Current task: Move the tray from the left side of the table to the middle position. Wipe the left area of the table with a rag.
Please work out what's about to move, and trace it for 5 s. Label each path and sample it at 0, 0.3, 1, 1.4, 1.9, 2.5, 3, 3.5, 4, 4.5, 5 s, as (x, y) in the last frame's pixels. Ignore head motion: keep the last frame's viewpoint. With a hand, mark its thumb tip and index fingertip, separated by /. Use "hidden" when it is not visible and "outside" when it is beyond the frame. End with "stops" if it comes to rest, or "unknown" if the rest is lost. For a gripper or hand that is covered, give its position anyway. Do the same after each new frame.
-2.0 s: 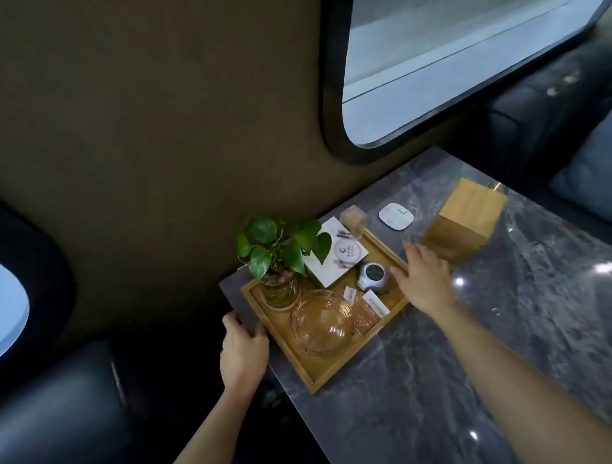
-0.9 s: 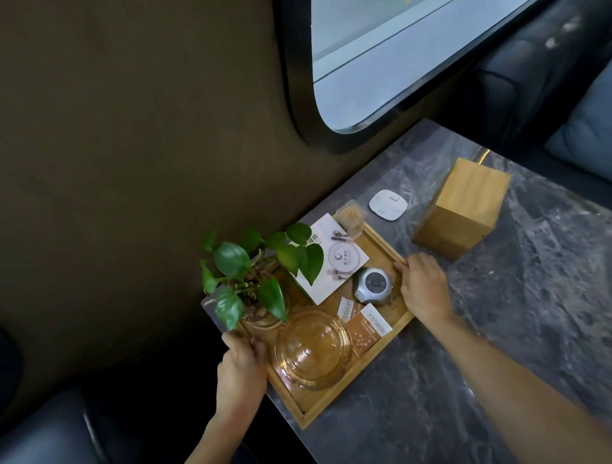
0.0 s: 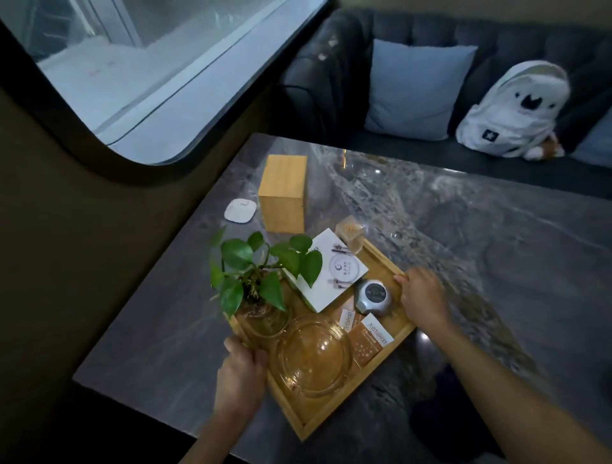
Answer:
wooden tray with plant and small items: (320, 332) (357, 310) (366, 307) (366, 306) (370, 297) stops
purple rag: (451, 421) (451, 421) (451, 421) (451, 421) (451, 421) (441, 409) (328, 359) (247, 291) (245, 275) (250, 269) (226, 279)
left hand: (257, 348)/(248, 352) (295, 320)/(286, 323) (307, 306)/(299, 306) (308, 308)/(299, 308) (319, 341)/(300, 329) (320, 350)/(295, 332) (239, 347)/(215, 334) (180, 336)/(142, 325) (180, 337)/(156, 341) (180, 340)/(154, 340) (172, 341)/(155, 338)
right hand: (399, 272)/(405, 278) (438, 272)/(443, 281) (440, 272)/(447, 281) (451, 283)/(461, 284) (480, 358)/(499, 353) (443, 402)/(464, 369) (329, 359)/(338, 315) (243, 290)/(252, 257) (235, 266)/(246, 236) (235, 272)/(251, 252) (210, 283)/(223, 260)

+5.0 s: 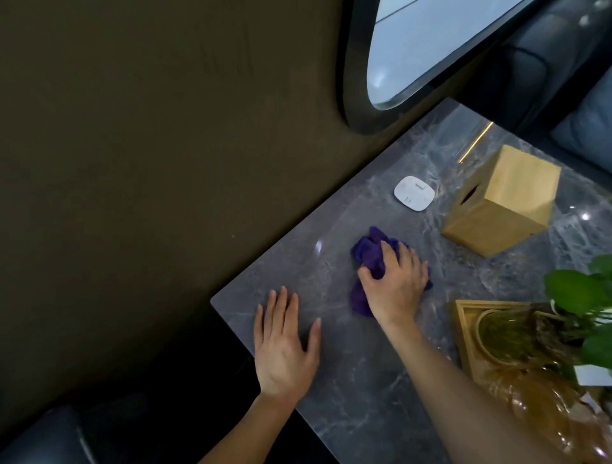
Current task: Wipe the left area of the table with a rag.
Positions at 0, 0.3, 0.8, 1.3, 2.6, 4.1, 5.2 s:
purple rag: (378, 268) (279, 312) (314, 372) (409, 266) (394, 263) outside outside
left hand: (319, 318)/(291, 298) (265, 301)/(238, 278) (285, 293)/(268, 265) (294, 300)/(273, 266) (292, 297)/(273, 265) outside/(534, 440) outside
right hand: (363, 267)/(383, 246) (262, 330)/(269, 296) (316, 380)/(298, 341) (403, 268)/(421, 241) (389, 264)/(405, 241) outside/(514, 444) outside

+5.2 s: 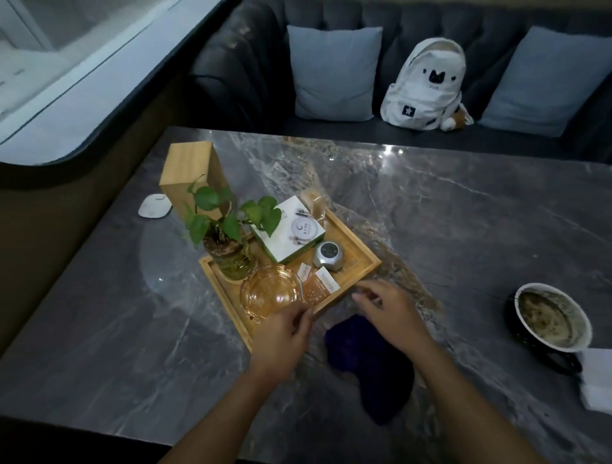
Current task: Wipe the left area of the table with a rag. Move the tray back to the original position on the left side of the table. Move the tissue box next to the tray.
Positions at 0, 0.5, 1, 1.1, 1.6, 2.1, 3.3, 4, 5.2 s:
wooden tray with plant and small items: (290, 271) (290, 271) (288, 275) (289, 276) (258, 306) (170, 336) (99, 337) (104, 323) (104, 323)
left hand: (312, 306)/(317, 312) (211, 299)/(211, 296) (231, 295)/(216, 297) (226, 298)/(214, 295) (194, 338)/(188, 346) (94, 393)/(86, 409) (9, 404)/(5, 420) (23, 376)/(26, 382) (183, 162)/(192, 172)
right hand: (353, 293)/(352, 280) (354, 246)/(352, 246) (356, 242)/(363, 244) (358, 242)/(364, 246) (331, 260)/(334, 264) (241, 270)/(239, 270) (140, 251)/(150, 251) (145, 237)/(152, 231) (192, 166)/(210, 162)

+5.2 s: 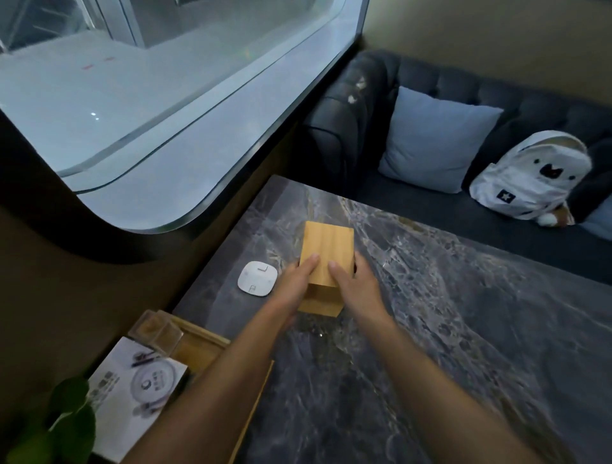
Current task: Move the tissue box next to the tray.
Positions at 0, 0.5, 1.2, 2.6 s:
wooden tissue box: (325, 266) (345, 268) (276, 287) (207, 282)
left hand: (320, 253)/(320, 261) (372, 288)/(349, 250) (247, 274)/(245, 271) (232, 299)/(197, 264)
right hand: (329, 261)/(341, 252) (343, 256)/(364, 262) (292, 295)/(290, 288) (225, 274)/(249, 252)

